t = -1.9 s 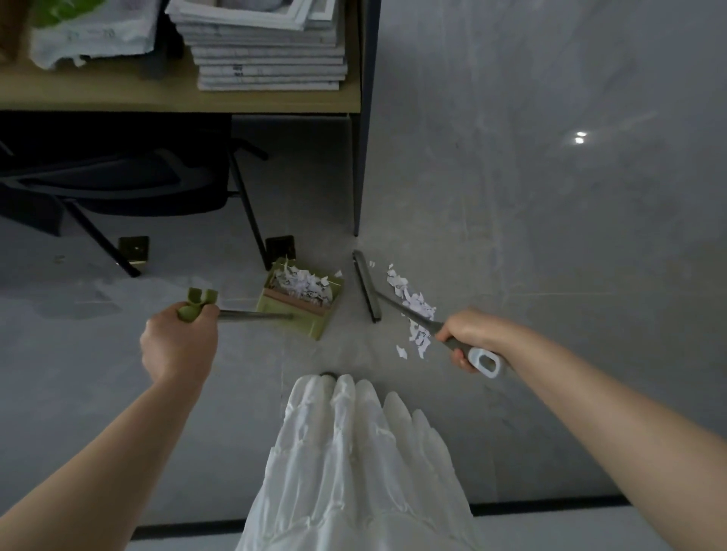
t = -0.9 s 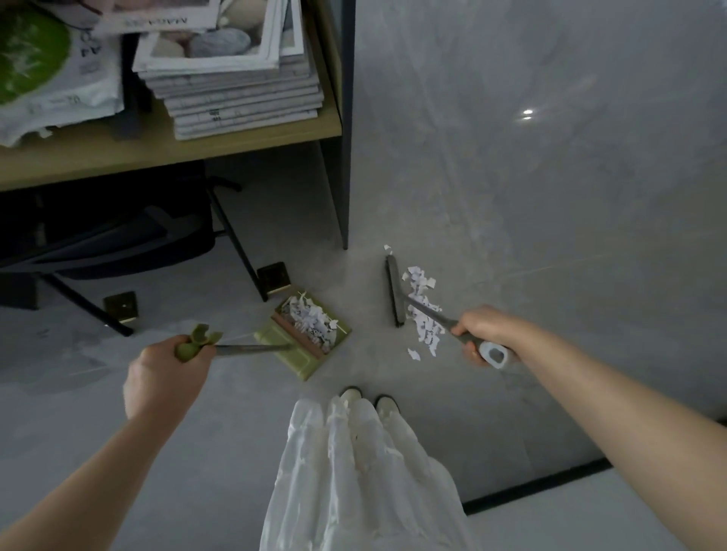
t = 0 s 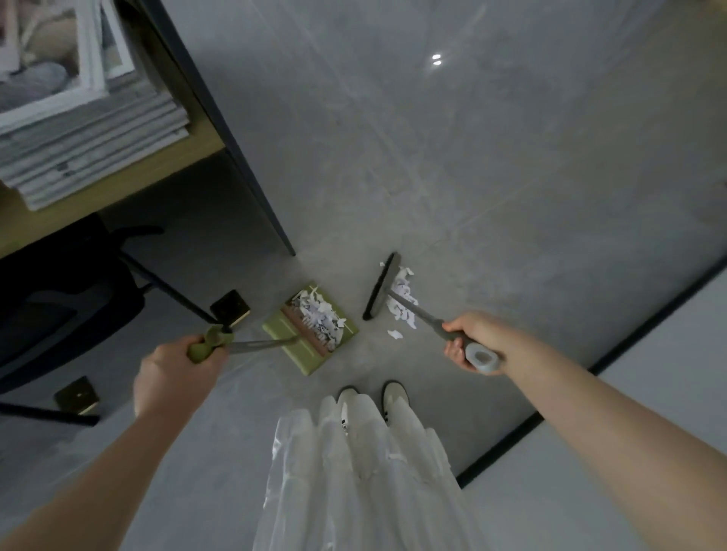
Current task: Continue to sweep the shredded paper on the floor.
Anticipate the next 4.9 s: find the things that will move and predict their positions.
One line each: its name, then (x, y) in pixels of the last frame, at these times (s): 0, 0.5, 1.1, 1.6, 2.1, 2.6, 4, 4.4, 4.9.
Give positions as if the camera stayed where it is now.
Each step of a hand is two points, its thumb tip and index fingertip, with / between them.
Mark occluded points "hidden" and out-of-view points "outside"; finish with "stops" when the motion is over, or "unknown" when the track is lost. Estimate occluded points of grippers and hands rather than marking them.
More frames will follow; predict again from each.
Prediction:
green long-handled dustpan: (304, 335) (347, 324) (387, 326) (422, 316) (428, 304) (409, 298) (388, 299) (391, 300) (387, 308)
gray broom: (418, 312) (464, 356) (510, 312) (559, 307) (523, 281) (512, 299) (440, 330) (476, 328) (461, 332)
shredded white paper: (401, 298) (441, 287) (441, 287) (441, 287) (455, 273) (438, 296) (395, 297) (392, 299) (388, 306)
left hand: (223, 345)/(217, 363) (269, 321)/(269, 324) (320, 316)/(314, 330) (362, 297)/(353, 305) (376, 281)/(366, 289) (360, 277)/(349, 285) (349, 274)/(337, 279) (347, 280)/(335, 283) (344, 286)/(332, 291)
right hand: (443, 333)/(445, 338) (515, 385)/(510, 383) (551, 345)/(541, 343) (586, 342)/(588, 348) (560, 320)/(550, 316) (574, 333)/(558, 336) (457, 374)/(456, 378) (495, 369)/(486, 378) (472, 382)/(473, 388)

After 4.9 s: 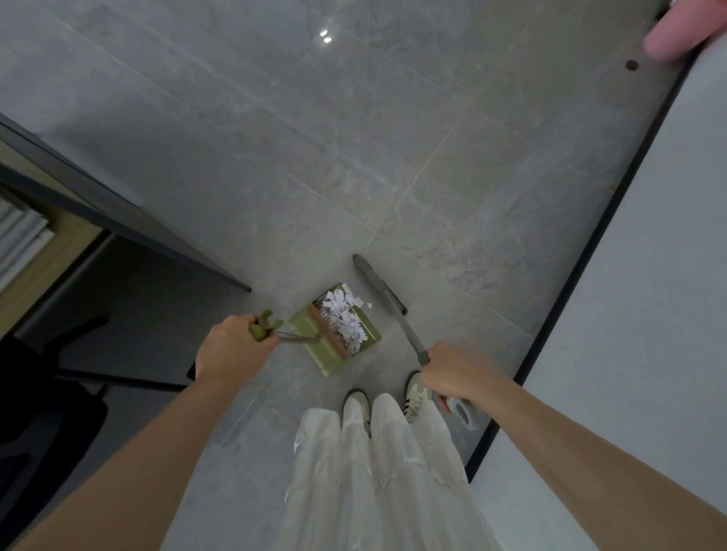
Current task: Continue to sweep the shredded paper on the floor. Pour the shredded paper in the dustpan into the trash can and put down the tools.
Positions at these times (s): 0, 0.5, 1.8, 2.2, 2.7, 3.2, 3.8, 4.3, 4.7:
green long-handled dustpan: (328, 333) (329, 343) (425, 210) (542, 123) (632, 20) outside outside outside outside
gray broom: (407, 329) (376, 361) (505, 230) (635, 133) (715, 23) outside outside outside outside
shredded white paper: (344, 317) (338, 327) (407, 206) (485, 144) (557, 73) outside outside outside outside
left hand: (276, 330)/(265, 341) (286, 330)/(277, 344) (379, 183)/(373, 203) (498, 79)/(489, 92) outside outside outside outside outside
right hand: (434, 374)/(434, 382) (407, 410)/(403, 414) (537, 273)/(545, 285) (668, 179)/(689, 181) outside outside outside outside outside

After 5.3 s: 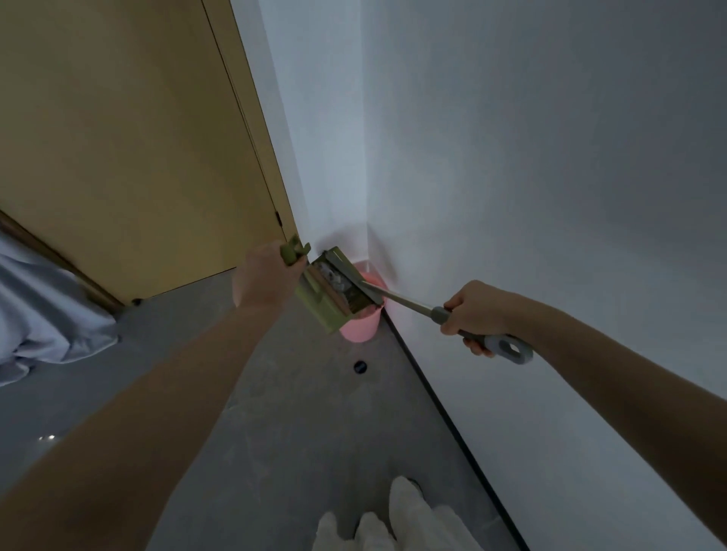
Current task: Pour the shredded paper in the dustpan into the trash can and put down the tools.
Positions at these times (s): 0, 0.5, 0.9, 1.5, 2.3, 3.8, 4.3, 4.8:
green long-handled dustpan: (333, 292) (353, 256) (358, 244) (353, 236) (350, 248) (343, 253) (342, 245) (342, 243)
gray broom: (409, 304) (434, 283) (437, 280) (439, 295) (428, 300) (411, 302) stops
shredded white paper: (336, 279) (347, 268) (350, 269) (359, 274) (354, 272) (354, 290) (360, 304) (360, 304)
left hand: (301, 255)/(288, 270) (347, 229)/(332, 235) (360, 232)/(343, 234) (366, 269)/(350, 264) (351, 292)/(345, 284) (341, 318)/(347, 312) (345, 330)/(350, 325) (348, 333)/(351, 327)
right hand: (448, 329)/(449, 330) (470, 307)/(472, 311) (463, 299)/(469, 304) (467, 316)/(470, 316) (453, 322)/(456, 325) (440, 323)/(442, 326) (442, 328)/(441, 335) (441, 327)/(443, 337)

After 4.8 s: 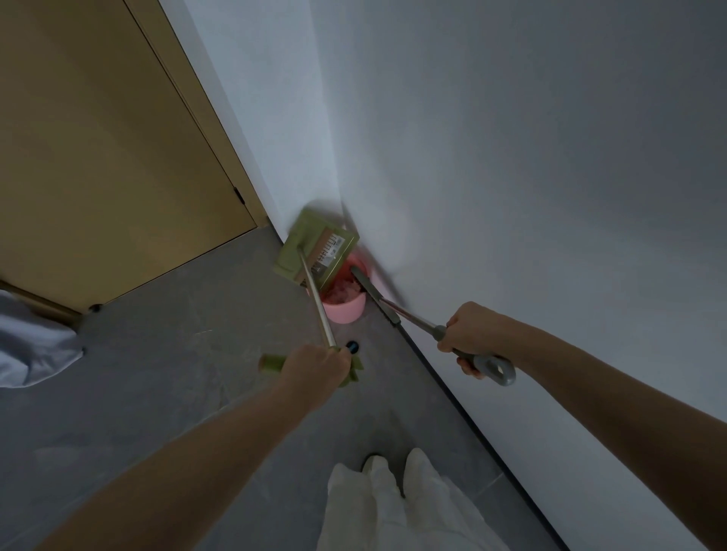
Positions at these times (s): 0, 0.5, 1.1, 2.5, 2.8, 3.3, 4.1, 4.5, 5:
green long-handled dustpan: (315, 250) (316, 254) (315, 262) (327, 375) (355, 384) (381, 421) (392, 388) (337, 344) (271, 285)
gray broom: (413, 319) (413, 322) (410, 324) (443, 343) (450, 358) (464, 363) (444, 338) (370, 306) (307, 276)
left hand: (337, 362)/(339, 351) (344, 380)/(345, 370) (339, 379)/(340, 367) (284, 310)/(286, 313) (327, 335)/(328, 340) (358, 347)/(361, 349) (367, 350)/(373, 356) (338, 320)/(331, 322) (311, 292)/(307, 296)
right hand: (449, 349)/(452, 358) (449, 351)/(450, 358) (447, 353)/(448, 359) (484, 326)/(491, 337) (490, 340)/(498, 350) (502, 343)/(518, 348) (468, 318)/(476, 326) (387, 292)/(397, 297) (314, 270)/(320, 277)

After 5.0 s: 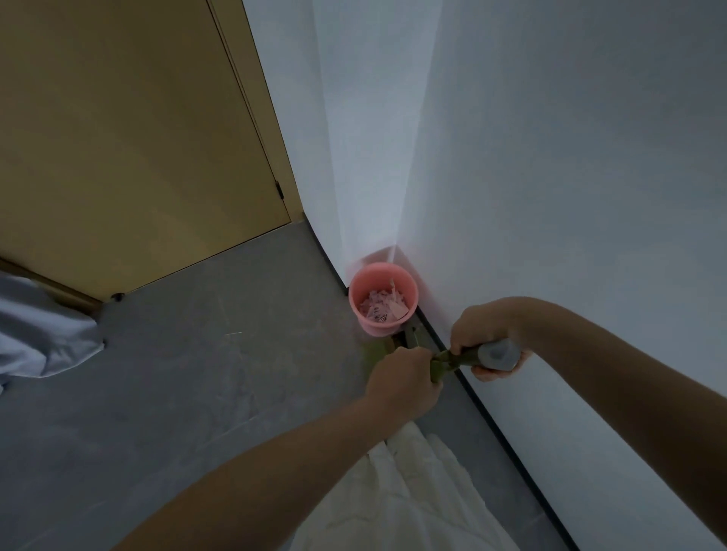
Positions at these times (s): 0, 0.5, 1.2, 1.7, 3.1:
green long-handled dustpan: (386, 350) (418, 339) (445, 379) (465, 351) (440, 292)
gray broom: (452, 359) (471, 349) (512, 337) (530, 331) (471, 283)
left hand: (440, 368)/(430, 368) (447, 360)/(440, 362) (480, 348)/(472, 342) (478, 338)/(490, 327) (475, 274)/(473, 286)
right hand: (466, 355)/(468, 362) (470, 346)/(475, 349) (510, 327)/(519, 342) (529, 326)/(534, 335) (488, 284)/(481, 284)

